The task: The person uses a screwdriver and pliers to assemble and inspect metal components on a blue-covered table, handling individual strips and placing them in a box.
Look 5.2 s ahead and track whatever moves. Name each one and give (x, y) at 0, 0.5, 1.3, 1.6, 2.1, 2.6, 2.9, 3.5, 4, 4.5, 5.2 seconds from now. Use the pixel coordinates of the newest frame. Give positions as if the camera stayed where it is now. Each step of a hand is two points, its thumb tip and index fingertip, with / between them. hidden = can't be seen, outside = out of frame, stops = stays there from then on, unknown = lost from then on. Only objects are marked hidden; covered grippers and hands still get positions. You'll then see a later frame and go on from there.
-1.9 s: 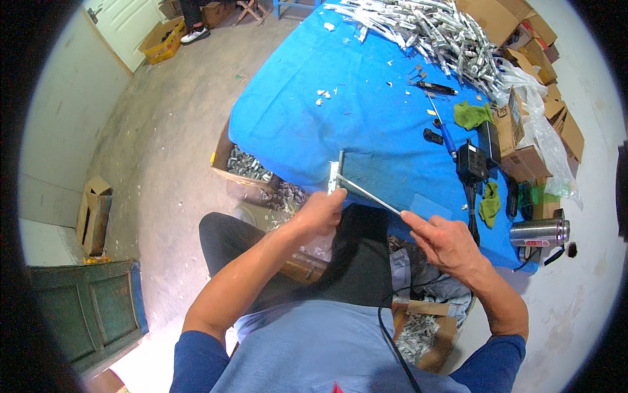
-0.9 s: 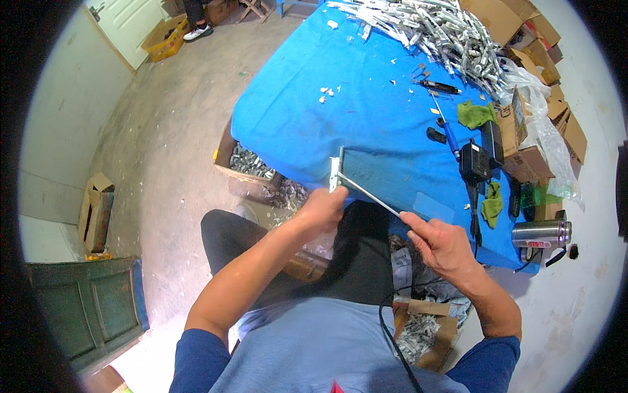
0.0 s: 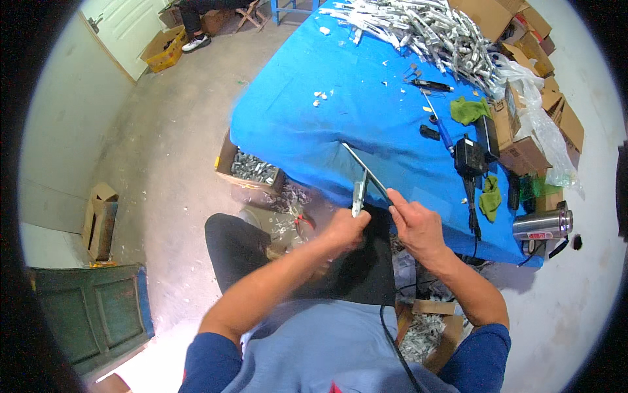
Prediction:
long screwdriver with teal handle: (378, 185) (393, 205) (390, 208) (393, 202) (391, 207) (392, 203) (393, 199) (388, 197) (391, 202) (392, 201) (389, 193)
white and silver metal component: (358, 197) (341, 182) (338, 177) (338, 176) (342, 180) (336, 176) (335, 177) (332, 173) (336, 174) (336, 175) (332, 172)
left hand: (360, 210)/(351, 223) (352, 196)/(336, 212) (349, 194)/(333, 206) (350, 196)/(337, 207) (348, 199)/(342, 212) (345, 195)/(332, 206) (344, 198)/(331, 208) (339, 193)/(333, 207) (343, 193)/(331, 202) stops
right hand: (393, 212)/(391, 193) (418, 235)/(412, 216) (415, 239)/(407, 218) (419, 232)/(410, 211) (411, 229)/(403, 210) (414, 231)/(407, 211) (418, 226)/(409, 207) (409, 224)/(403, 206) (413, 227)/(406, 209) (413, 228)/(407, 209) (414, 219)/(405, 200)

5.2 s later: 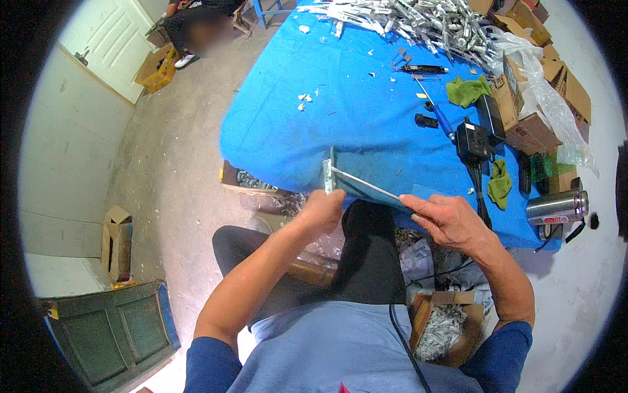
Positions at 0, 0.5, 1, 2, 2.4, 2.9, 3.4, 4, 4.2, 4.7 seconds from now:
long screwdriver with teal handle: (388, 194) (383, 193) (384, 193) (402, 191) (392, 171) (393, 197) (408, 218) (431, 227) (419, 223) (403, 223)
white and silver metal component: (329, 176) (325, 176) (328, 177) (323, 177) (340, 189) (363, 247) (378, 279) stops
left hand: (342, 195)/(334, 205) (340, 197)/(333, 205) (341, 197)/(334, 207) (338, 197)/(330, 207) (351, 206)/(341, 220) (367, 269)/(359, 269) (384, 297)/(372, 309) (386, 301)/(368, 307) (387, 296)/(369, 305) (385, 301)/(371, 310)
right hand: (416, 219)/(405, 199) (412, 222)/(400, 202) (412, 220)/(399, 200) (424, 216)/(417, 195) (385, 208)/(391, 194) (380, 232)/(380, 219) (399, 257)/(392, 238) (414, 271)/(406, 246) (410, 260)/(399, 241) (402, 254)/(386, 239)

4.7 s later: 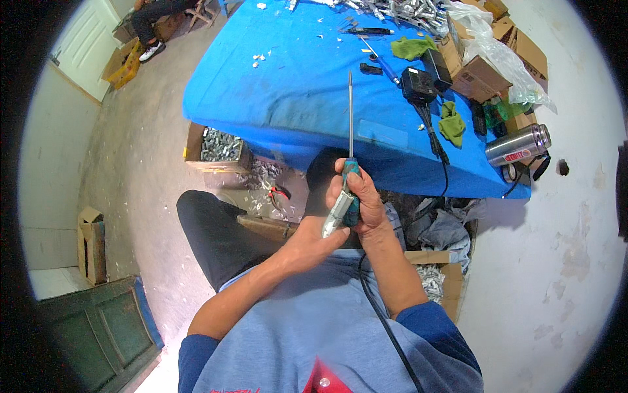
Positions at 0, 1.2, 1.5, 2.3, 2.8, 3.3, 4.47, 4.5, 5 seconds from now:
long screwdriver with teal handle: (351, 146) (354, 154) (354, 154) (361, 181) (354, 171) (355, 164) (356, 158) (355, 158) (356, 153)
white and silver metal component: (338, 212) (323, 202) (324, 201) (302, 136) (299, 135) (301, 134) (301, 129) stops
left hand: (346, 232)/(334, 246) (326, 220)/(326, 219) (333, 215)/(332, 222) (310, 152)/(302, 166) (303, 152)/(297, 165) (303, 151)/(295, 163) (301, 148)/(294, 157) (302, 148)/(294, 157) (302, 144)/(294, 151)
right hand: (354, 175)/(338, 166) (338, 189)/(343, 176) (336, 183)/(342, 175) (385, 216)/(384, 187) (384, 201)/(378, 178) (384, 192)/(376, 171) (385, 180)/(376, 162) (383, 181)/(374, 162) (380, 171)/(371, 155)

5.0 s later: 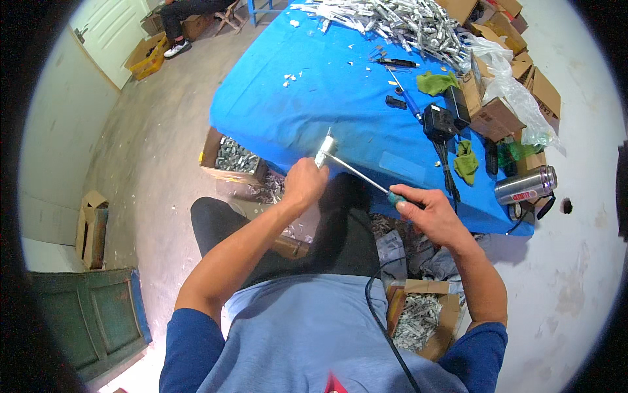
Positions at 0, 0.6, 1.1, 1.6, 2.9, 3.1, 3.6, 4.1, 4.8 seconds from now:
left hand: (324, 169)/(315, 174) (324, 163)/(314, 173) (325, 165)/(316, 171) (329, 163)/(319, 174) (333, 161)/(329, 179) (332, 162)/(327, 181) (334, 160)/(330, 180) (336, 161)/(331, 176) (332, 158)/(321, 171)

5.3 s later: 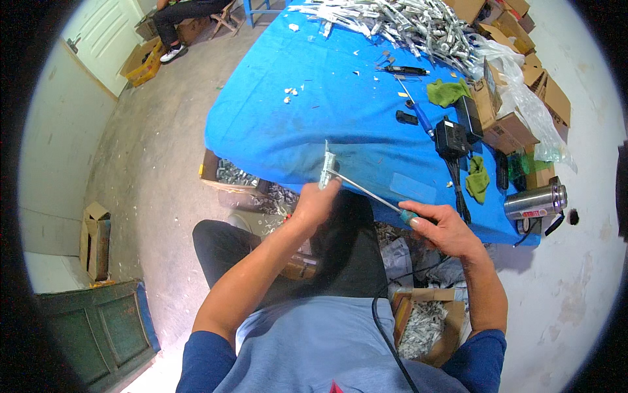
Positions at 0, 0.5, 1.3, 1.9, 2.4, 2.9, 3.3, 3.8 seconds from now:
long screwdriver with teal handle: (386, 202) (384, 203) (381, 202) (381, 202) (385, 201) (384, 201) (386, 188) (390, 161)
left hand: (339, 180)/(330, 198) (338, 181)/(329, 200) (338, 177)/(334, 198) (340, 178)/(330, 196) (341, 182)/(332, 198) (342, 181)/(331, 197) (341, 180)/(334, 197) (343, 193)/(337, 207)
right hand: (412, 223)/(401, 208) (412, 227)/(401, 211) (405, 224)/(396, 207) (402, 222)/(395, 205) (409, 219)/(399, 206) (407, 219)/(398, 209) (400, 224)/(401, 204) (381, 204)/(386, 189)

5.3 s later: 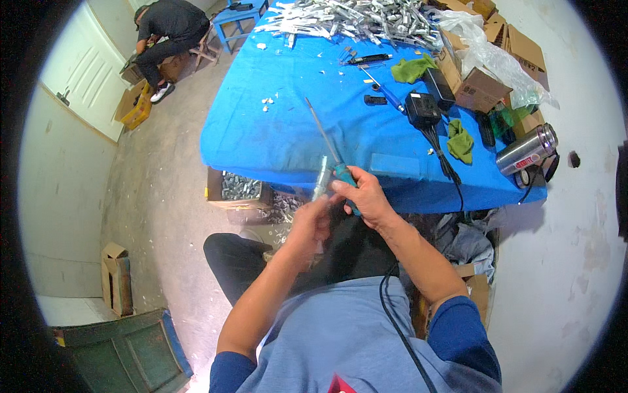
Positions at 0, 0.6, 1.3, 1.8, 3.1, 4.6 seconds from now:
long screwdriver with teal handle: (335, 154) (339, 165) (332, 163) (328, 175) (376, 190) (374, 161)
white and silver metal component: (322, 183) (322, 185) (335, 194) (356, 204) (325, 157) (322, 155)
left hand: (324, 194)/(323, 212) (333, 196)/(330, 213) (337, 212)/(332, 230) (326, 205)/(322, 222) (311, 174)/(314, 192) (312, 171)/(308, 186)
right hand: (335, 184)/(334, 175) (342, 192)/(342, 184) (340, 188)/(331, 183) (352, 199)/(340, 192) (404, 208)/(397, 194) (404, 176)/(391, 159)

